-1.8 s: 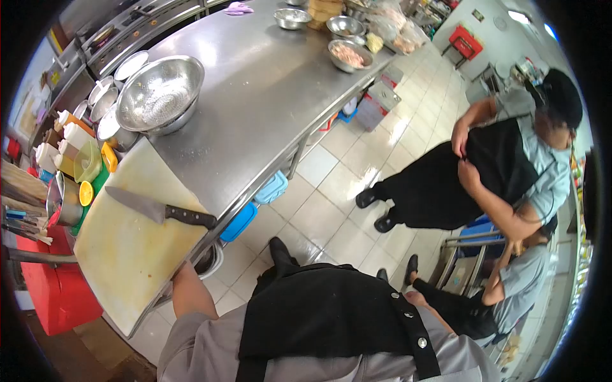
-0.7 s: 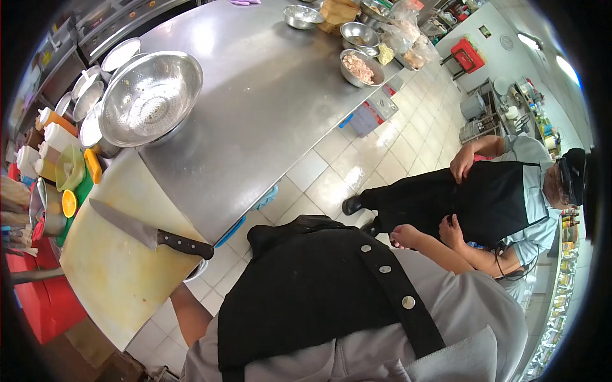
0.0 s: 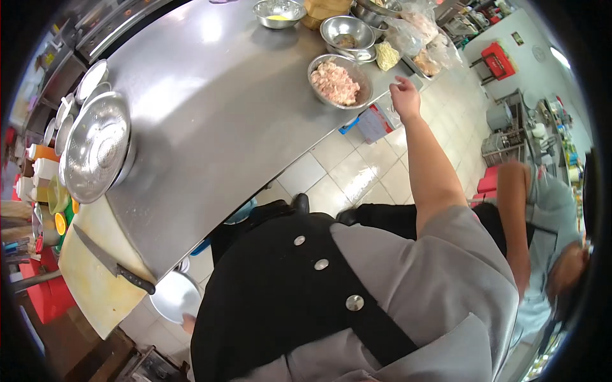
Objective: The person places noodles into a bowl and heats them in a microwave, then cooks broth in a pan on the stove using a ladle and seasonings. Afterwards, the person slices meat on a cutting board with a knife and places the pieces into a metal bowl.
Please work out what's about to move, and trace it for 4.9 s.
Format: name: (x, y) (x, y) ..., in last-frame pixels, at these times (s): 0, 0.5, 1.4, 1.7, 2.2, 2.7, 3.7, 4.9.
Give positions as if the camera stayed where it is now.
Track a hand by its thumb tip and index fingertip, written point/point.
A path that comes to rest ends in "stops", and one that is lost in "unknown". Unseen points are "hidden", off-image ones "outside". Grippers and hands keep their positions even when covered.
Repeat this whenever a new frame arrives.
white bowl: (175, 297) (191, 331) (217, 133) stops
portion of yellow noodles: (386, 56) (384, 50) (230, 93) (212, 103) (222, 138) (222, 133) (222, 133) (209, 137)
small clear plastic bag: (386, 54) (384, 49) (219, 91) (201, 101) (210, 120) outside hidden hidden
left hand: (186, 308)/(180, 307) (207, 351)/(203, 348) (181, 117)/(159, 99) (176, 97)/(183, 93) (184, 103)/(193, 103) (97, 187)/(77, 195) (97, 184)/(88, 188) (151, 177)/(141, 169)
right hand: (389, 84)/(395, 79) (381, 54)/(395, 47) (218, 70)/(211, 79) (204, 92)/(205, 88) (214, 116)/(218, 104) outside (147, 115)/(140, 104) (221, 131)/(203, 119)

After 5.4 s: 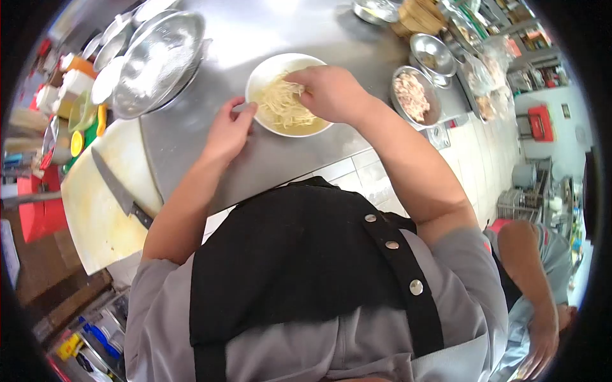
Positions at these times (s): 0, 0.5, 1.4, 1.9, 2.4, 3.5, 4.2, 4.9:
white bowl: (290, 95) (290, 95) (347, 64) (479, 92) (525, 98) (537, 181) (537, 228) (538, 244)
portion of yellow noodles: (284, 103) (285, 106) (326, 72) (463, 89) (522, 99) (538, 180) (535, 225) (535, 243)
left hand: (256, 104)/(245, 103) (264, 110)/(265, 108) (297, 75)/(290, 67) (436, 64)/(423, 57) (518, 67)/(511, 63) (543, 171)/(540, 171) (541, 203)/(539, 203) (538, 237)/(539, 238)
right hand: (302, 97)/(293, 86) (304, 103)/(293, 89) (448, 79)/(437, 70) (507, 114)/(485, 103) (540, 130)/(531, 117) (541, 193)/(538, 189) (538, 231)/(535, 229) (538, 244)/(535, 243)

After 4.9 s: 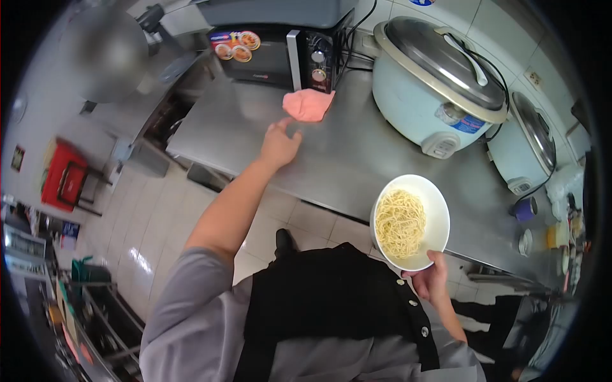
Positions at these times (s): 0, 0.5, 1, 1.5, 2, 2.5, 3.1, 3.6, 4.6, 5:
white bowl: (411, 223) (387, 187) (375, 154) (356, 126) (296, 95) (264, 47) (266, 47) hidden hidden hidden
portion of yellow noodles: (400, 223) (376, 186) (364, 154) (345, 127) (291, 99) (261, 47) (266, 43) hidden hidden hidden
pink cloth: (308, 104) (308, 104) (308, 104) (308, 104) (308, 104) (308, 104) (308, 104) (362, 116) (380, 140) (380, 141)
black microwave door: (256, 57) (256, 57) (257, 54) (255, 57) (229, 76) (210, 76) (213, 69) (252, 52) (262, 53) (262, 53)
left hand: (299, 135)/(287, 120) (297, 53)/(285, 55) (314, 35)/(299, 46) (306, 40)/(295, 51) (205, 79)/(222, 86) (168, 98)/(190, 99) (180, 91)/(199, 97) (284, 63)/(285, 59) (318, 71)/(325, 81) (321, 72)/(322, 82)
right hand: (430, 250)/(414, 238) (393, 216)/(383, 205) (388, 179)/(378, 173) (374, 145)/(360, 145) (318, 106)/(312, 109) (273, 49)/(271, 54) (278, 46)/(279, 52) (351, 126)/(357, 114) (368, 151)/(377, 138) (368, 151)/(376, 138)

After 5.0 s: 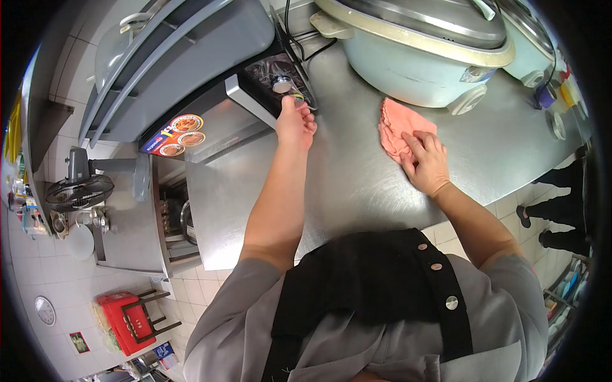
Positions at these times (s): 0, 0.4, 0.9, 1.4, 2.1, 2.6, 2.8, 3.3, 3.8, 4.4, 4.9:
pink cloth: (404, 129) (404, 130) (407, 129) (456, 163) hidden hidden hidden hidden hidden hidden hidden
left hand: (294, 96)/(303, 106) (287, 103)/(308, 107) (398, 147)/(400, 134) (483, 197)/(484, 182) (535, 257)/(528, 259) (561, 289)/(560, 284) (557, 307)/(556, 302) (561, 310)/(561, 305) unknown
right hand: (406, 157)/(407, 136) (407, 156)/(407, 136) (408, 167)/(412, 147) (482, 301)/(476, 290) (524, 315)/(517, 318) (522, 334)/(519, 335) (520, 336)/(517, 336) unknown

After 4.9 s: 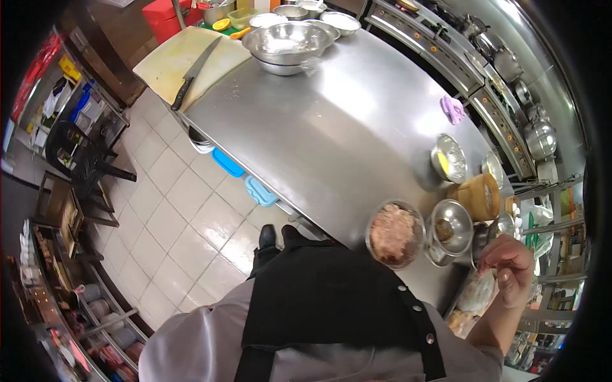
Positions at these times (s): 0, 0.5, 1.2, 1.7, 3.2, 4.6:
left hand: (234, 264)/(234, 271) (216, 212)/(215, 221) (194, 221)/(195, 230) (166, 203)/(168, 213) (166, 225)/(165, 223) (164, 217)/(163, 213)
right hand: (507, 274)/(493, 261) (483, 179)/(465, 184) (440, 148)/(422, 152) (190, 82)/(211, 91) (227, 188)/(227, 192) (328, 129)/(337, 128)

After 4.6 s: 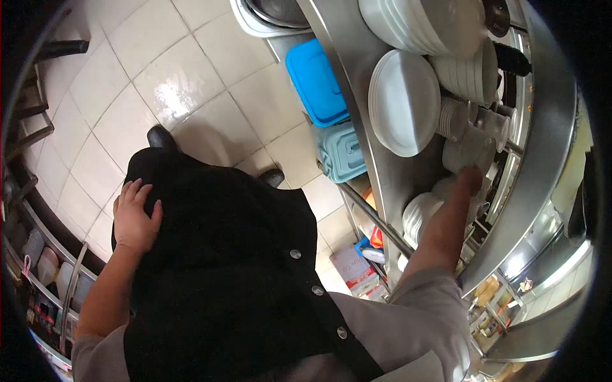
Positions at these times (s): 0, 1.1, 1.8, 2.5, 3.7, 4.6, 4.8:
small white oval plate: (469, 150) (413, 369) (521, 248) stops
left hand: (154, 204)/(146, 187) (103, 171)/(105, 147) (255, 146)/(226, 108) (212, 90)/(187, 73) unknown
right hand: (470, 165)/(472, 168) (396, 375)/(404, 374) (506, 252)/(507, 247) unknown

